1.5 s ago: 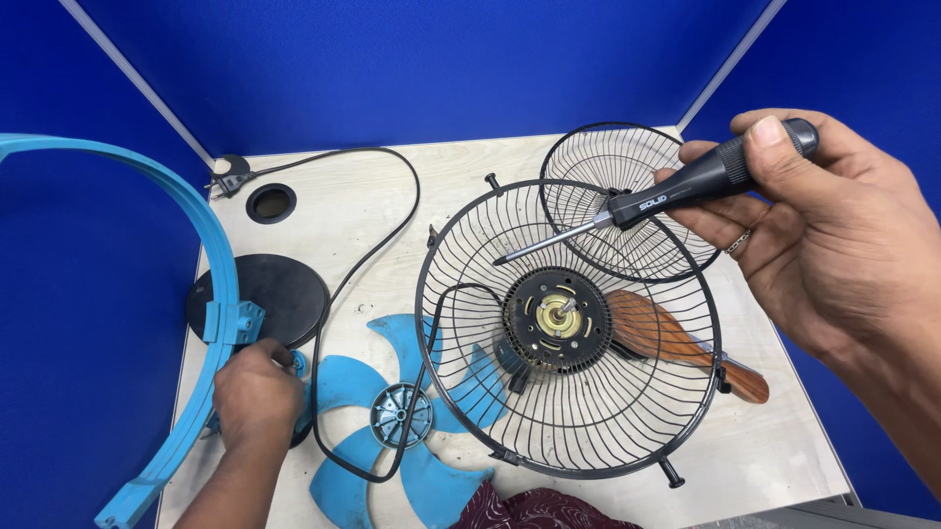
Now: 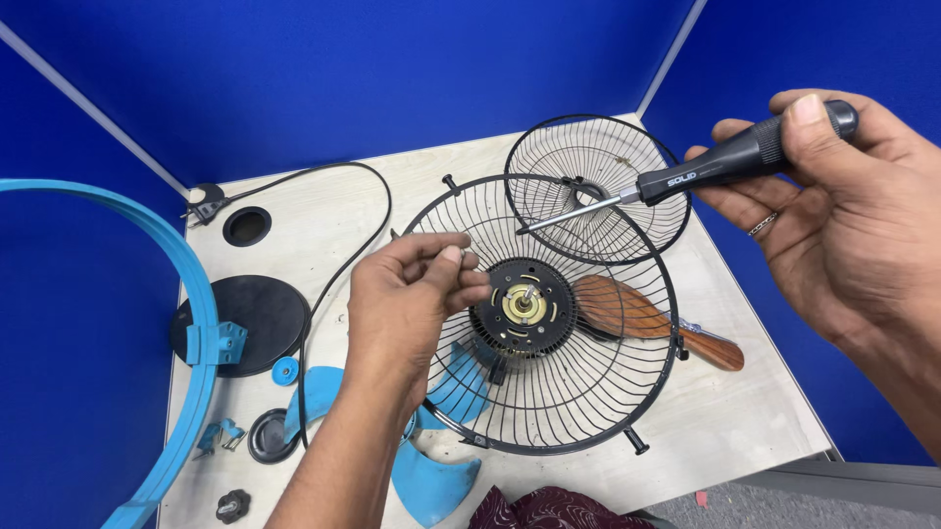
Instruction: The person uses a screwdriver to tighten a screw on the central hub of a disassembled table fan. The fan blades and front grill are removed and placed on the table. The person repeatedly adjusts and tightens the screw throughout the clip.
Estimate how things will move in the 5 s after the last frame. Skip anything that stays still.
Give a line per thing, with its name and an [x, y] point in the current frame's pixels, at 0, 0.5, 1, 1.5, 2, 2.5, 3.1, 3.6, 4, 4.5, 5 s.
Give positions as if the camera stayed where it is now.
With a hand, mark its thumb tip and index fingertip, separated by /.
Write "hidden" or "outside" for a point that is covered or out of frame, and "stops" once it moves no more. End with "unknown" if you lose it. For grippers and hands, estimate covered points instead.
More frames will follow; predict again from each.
black-handled screwdriver: [703, 170] [708, 204] [723, 197] [731, 193] [728, 197] [720, 188] [718, 188] [722, 190] [720, 191] [711, 199] [713, 200]
left hand: [452, 249]/[465, 242] [467, 299]/[465, 293] [499, 298]/[493, 290] [517, 255]/[518, 243] [540, 295]/[549, 285] [539, 297]/[543, 286] [542, 291]/[549, 282] [540, 286]/[544, 280] [540, 286]/[539, 275] stops
right hand: [811, 102]/[779, 107] [802, 142]/[782, 142] [812, 142]/[804, 133] [810, 143]/[806, 130] [802, 149]/[801, 141] [787, 142]/[790, 133] [781, 143]/[784, 135] [782, 146]/[787, 138] [783, 144]/[786, 137] [764, 153]/[769, 140] [764, 156]/[769, 143]

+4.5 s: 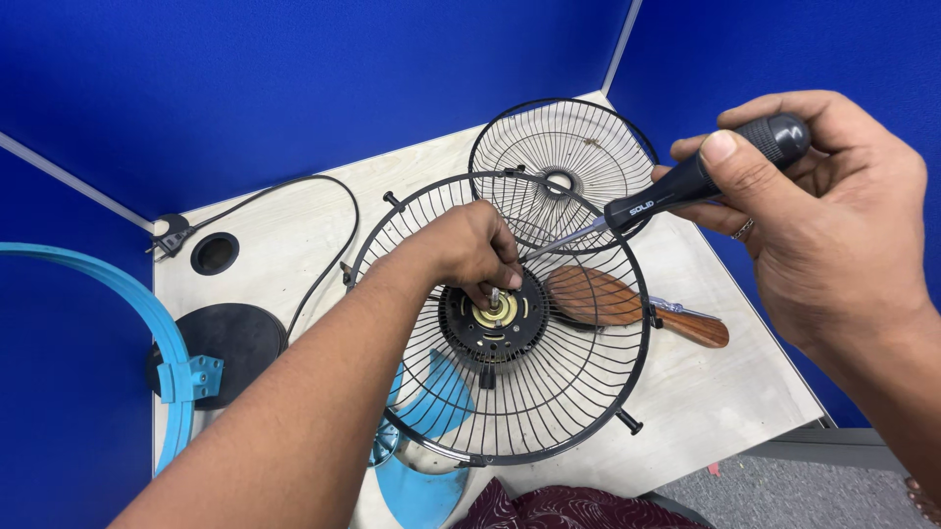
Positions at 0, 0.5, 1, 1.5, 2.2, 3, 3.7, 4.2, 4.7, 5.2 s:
black-handled screwdriver: [669, 193] [671, 193] [648, 216] [627, 229] [603, 244] [560, 196] [559, 205] [542, 198] [420, 409] [420, 409]
right hand: [718, 140]/[723, 124] [718, 143]/[723, 128] [673, 185]/[685, 155] [644, 213]/[658, 173] [621, 260]/[620, 203] [533, 200]/[560, 137] [556, 213]/[559, 150] [584, 204]/[550, 142] [520, 432]/[488, 398] [525, 378]/[487, 366]

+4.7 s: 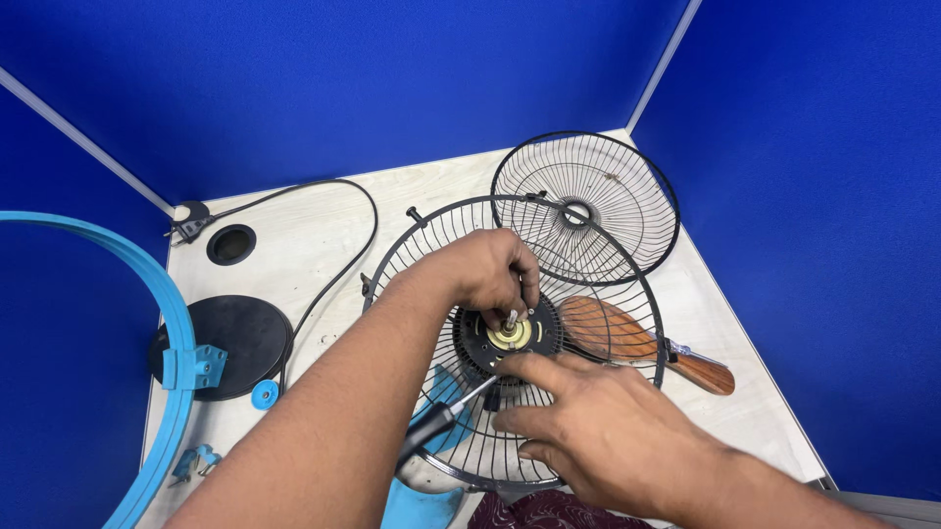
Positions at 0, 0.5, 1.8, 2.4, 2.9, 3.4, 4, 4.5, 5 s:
black-handled screwdriver: [434, 420] [434, 420] [655, 313] [662, 310] [659, 317] [654, 321] [659, 290] [633, 260] [634, 246]
right hand: [528, 449]/[500, 411] [535, 395]/[499, 379] [562, 329]/[553, 311] [563, 326]/[558, 309] [563, 327]/[556, 311] [557, 320]/[553, 303] [562, 312]/[560, 298] [552, 304]/[552, 288] [561, 300]/[554, 288]

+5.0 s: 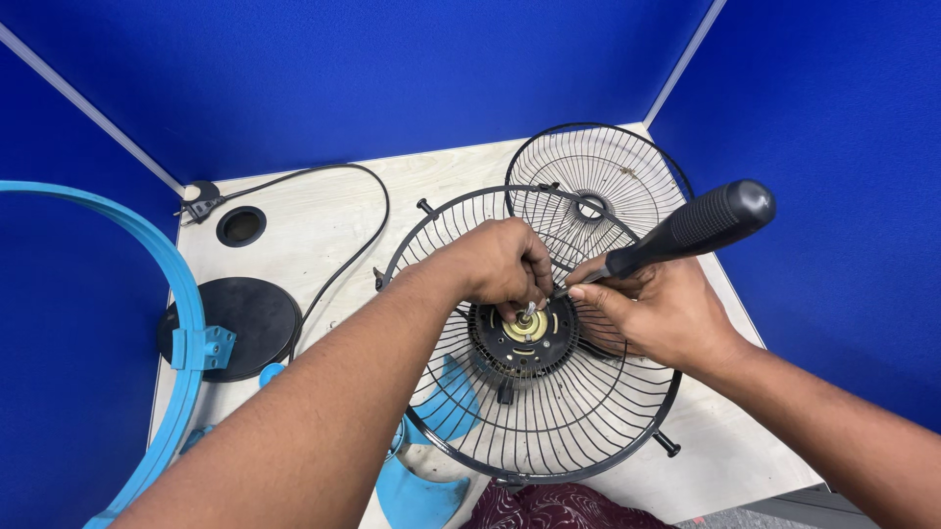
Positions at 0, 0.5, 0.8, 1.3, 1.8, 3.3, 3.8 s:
black-handled screwdriver: [662, 244] [676, 248] [678, 245] [677, 257] [676, 269] [682, 266] [668, 260]

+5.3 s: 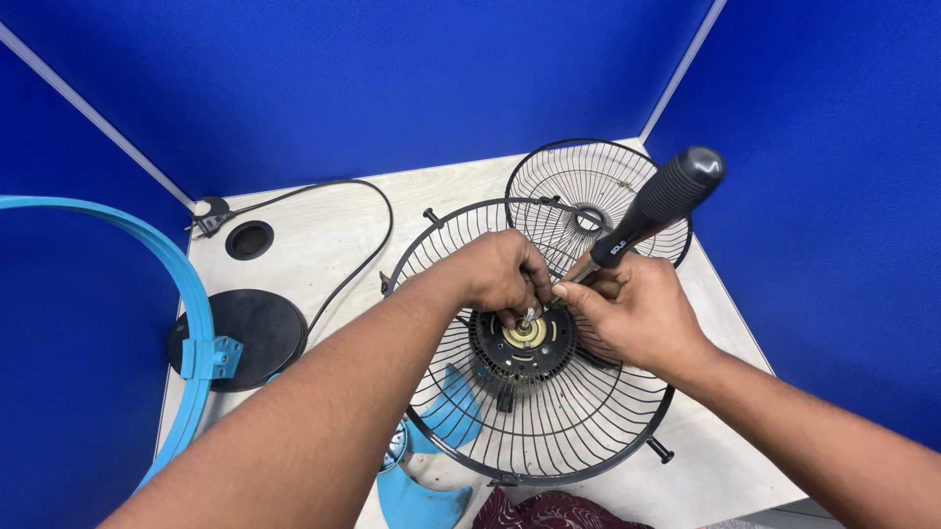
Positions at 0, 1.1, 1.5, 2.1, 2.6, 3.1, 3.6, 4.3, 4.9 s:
black-handled screwdriver: [635, 223] [618, 238] [623, 214] [603, 236] [587, 246] [601, 245] [581, 258] [595, 245] [588, 243]
left hand: [535, 310]/[549, 300] [556, 318]/[550, 302] [552, 317]/[550, 309] [550, 320]/[551, 304] [544, 322]/[547, 307] [543, 328]/[551, 309] [544, 326]/[551, 311] [544, 319]/[553, 302] [533, 315]/[545, 302]
right hand: [562, 294]/[567, 293] [558, 297]/[568, 297] [575, 253]/[593, 182] [605, 255]/[606, 201] [600, 263]/[630, 205] [602, 257]/[605, 206] [566, 282]/[593, 220] [607, 256]/[615, 196] [571, 247]/[577, 166]

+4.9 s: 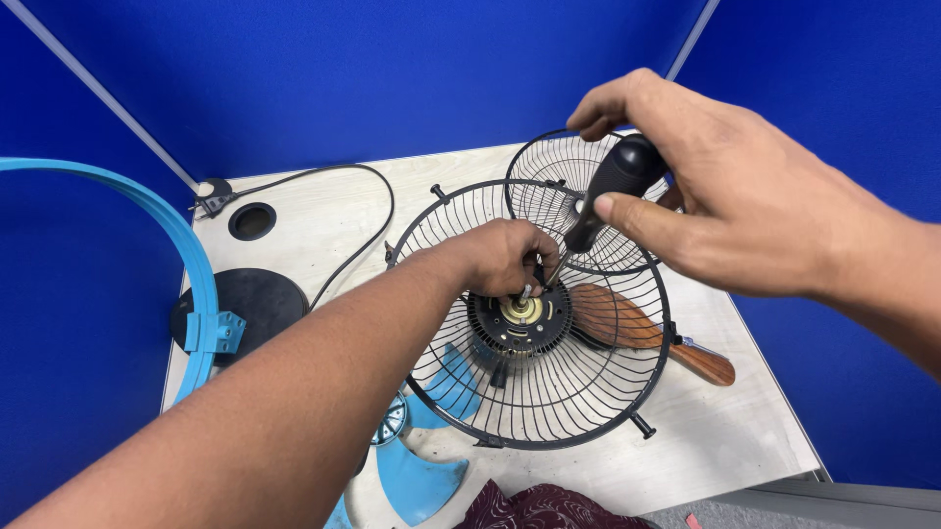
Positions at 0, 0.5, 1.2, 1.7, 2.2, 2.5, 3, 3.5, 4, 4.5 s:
black-handled screwdriver: [597, 210] [605, 205] [606, 210] [609, 207] [612, 209] [618, 207] [624, 207] [624, 200] [608, 199] [612, 199]
left hand: [538, 296]/[549, 284] [537, 295]/[549, 284] [544, 297]/[550, 286] [544, 297]/[551, 286] [543, 297]/[549, 286] [544, 296]/[550, 283] [545, 292]/[550, 281] [536, 273]/[555, 266] [530, 282]/[553, 268] [530, 281]/[552, 270]
right hand: [581, 212]/[587, 136] [615, 215]/[641, 150] [599, 207]/[628, 153] [607, 211]/[620, 156] [603, 217]/[603, 152] [608, 206]/[615, 150] [623, 203]/[636, 133] [604, 185]/[631, 115] [604, 203]/[624, 131] [616, 203]/[629, 132]

